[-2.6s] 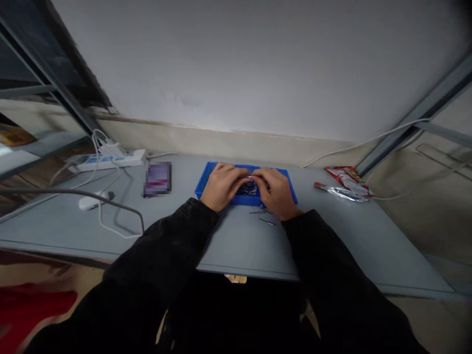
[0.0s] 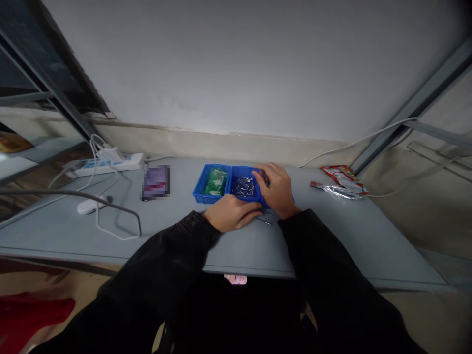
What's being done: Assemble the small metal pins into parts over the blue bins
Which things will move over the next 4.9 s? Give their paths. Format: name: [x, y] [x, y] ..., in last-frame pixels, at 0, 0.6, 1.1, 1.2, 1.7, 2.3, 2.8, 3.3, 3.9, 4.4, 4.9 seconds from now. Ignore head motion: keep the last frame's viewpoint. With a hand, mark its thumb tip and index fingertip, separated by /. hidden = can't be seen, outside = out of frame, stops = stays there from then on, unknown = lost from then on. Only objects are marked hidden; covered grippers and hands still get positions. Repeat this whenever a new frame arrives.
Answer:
left hand: [259, 214]/[261, 209] [258, 215]/[256, 214] [244, 190]/[245, 187] [245, 191]/[245, 190] [242, 185]/[242, 179] [243, 184]/[241, 183] [242, 186]/[243, 185] [239, 183]/[240, 183] [242, 187]/[242, 188] [240, 184]/[240, 185] [235, 180]/[237, 181]
right hand: [254, 173]/[252, 170] [253, 175]/[251, 177] [249, 183]/[241, 181] [248, 184]/[240, 181] [245, 185]/[239, 184] [249, 182]/[243, 185] [248, 181]/[245, 187] [253, 179]/[248, 183] [246, 182]/[247, 191] [249, 179]/[248, 185] [255, 175]/[251, 181]

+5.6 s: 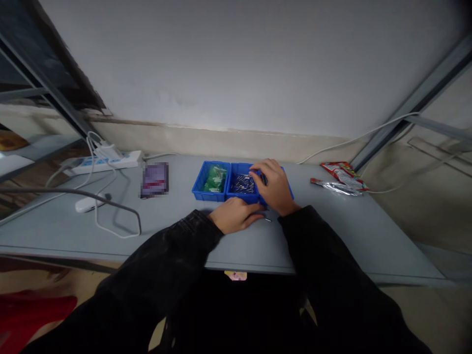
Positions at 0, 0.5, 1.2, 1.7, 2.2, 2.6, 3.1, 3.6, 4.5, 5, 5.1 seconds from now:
small metal pin: [265, 218] [265, 218] [264, 209] [262, 205] [256, 186] [249, 179] [249, 179] [248, 177] [247, 176] [243, 179] [243, 179]
left hand: [262, 218]/[265, 211] [260, 216]/[260, 215] [260, 208]/[259, 209] [256, 203]/[258, 203] [248, 192]/[252, 190] [243, 184]/[247, 179] [246, 187]/[249, 182] [247, 188]/[248, 182] [247, 189]/[248, 184] [241, 186]/[241, 183] [240, 186]/[241, 184]
right hand: [252, 172]/[249, 172] [252, 173]/[249, 175] [254, 171]/[251, 174] [254, 171]/[251, 175] [259, 168]/[254, 175] [252, 174]/[251, 182] [249, 176]/[255, 187] [246, 179]/[255, 190] [247, 180]/[253, 190] [242, 185]/[245, 188] [241, 186]/[245, 188]

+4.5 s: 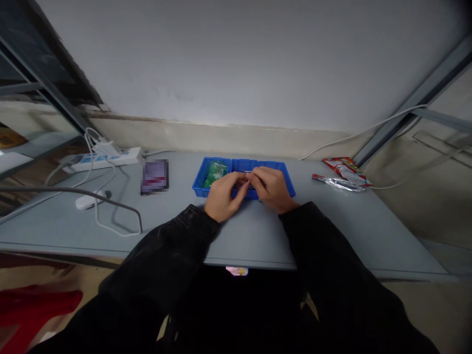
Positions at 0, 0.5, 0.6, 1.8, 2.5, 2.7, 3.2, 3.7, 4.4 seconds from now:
left hand: [248, 185]/[249, 180] [241, 182]/[241, 180] stops
right hand: [248, 176]/[254, 186] [243, 181]/[246, 184] [242, 182]/[246, 184] [248, 176]/[241, 176] [250, 173]/[246, 178] [248, 174]/[249, 181] [248, 175]/[245, 174] [245, 181]/[242, 184] [246, 180]/[240, 179]

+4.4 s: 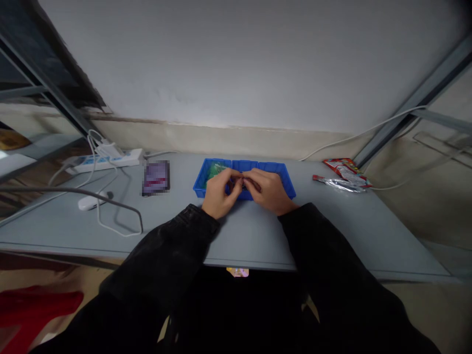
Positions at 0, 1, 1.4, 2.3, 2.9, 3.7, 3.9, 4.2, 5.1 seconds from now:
left hand: [242, 181]/[243, 180] [241, 178]/[241, 181] [241, 178]/[242, 180] [261, 211]/[265, 206] [262, 213]/[262, 211] [248, 176]/[248, 173] [249, 178]/[250, 174] [249, 181]/[250, 178] [244, 176]/[246, 174]
right hand: [247, 181]/[240, 180] [247, 178]/[242, 178] [248, 175]/[244, 179] [260, 163]/[254, 162] [258, 164]/[255, 168] [253, 170]/[255, 177] [251, 170]/[255, 178] [249, 172]/[254, 180] [246, 178]/[244, 176]

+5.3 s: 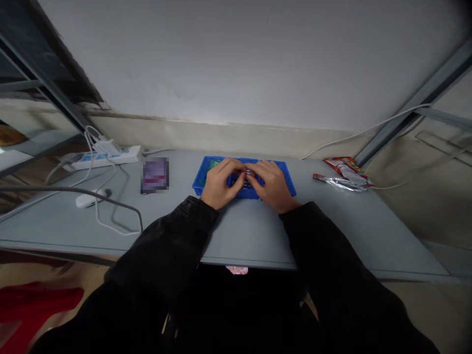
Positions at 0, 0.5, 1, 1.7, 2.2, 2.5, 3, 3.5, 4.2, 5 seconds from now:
blue bin of dark metal cylinders: [279, 180] [279, 180] [279, 180] [279, 180] [279, 180] [279, 180] [281, 183] [285, 195] stops
left hand: [244, 174]/[246, 173] [245, 173]/[245, 171] [245, 173]/[246, 173] [243, 171]/[243, 171] [247, 177]/[247, 175] [243, 174]/[243, 172] [256, 199]/[259, 197] [273, 233]/[275, 200] [231, 313]/[230, 317] [209, 275]/[221, 273]
right hand: [248, 175]/[243, 170] [251, 171]/[247, 174] [251, 172]/[246, 173] [256, 167]/[252, 171] [267, 159]/[264, 153] [290, 151]/[287, 152] [290, 173]/[292, 169] [299, 185]/[309, 186] [299, 185]/[303, 185] [294, 182]/[304, 184]

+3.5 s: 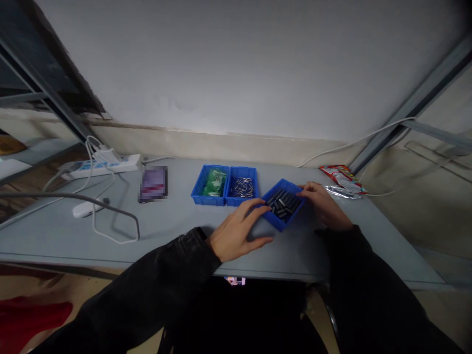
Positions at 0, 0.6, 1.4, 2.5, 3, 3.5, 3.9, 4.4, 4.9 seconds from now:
blue bin of dark metal cylinders: [283, 204] [281, 205] [281, 204] [281, 193] [281, 193] [281, 194] [281, 198] [281, 221] [271, 220]
left hand: [272, 242]/[273, 210] [230, 328]/[229, 332] [207, 287]/[219, 285] [240, 185]/[239, 185] [232, 187]/[230, 185] [231, 201]/[232, 200] [238, 203]/[237, 185] [275, 265]/[249, 202] [268, 259]/[252, 203]
right hand: [297, 194]/[306, 194] [296, 193]/[301, 193] [291, 190]/[302, 192] [247, 185]/[246, 187] [250, 182]/[246, 170] [298, 171]/[292, 176] [292, 181]/[300, 186] [308, 212]/[318, 223] [266, 236]/[283, 202]

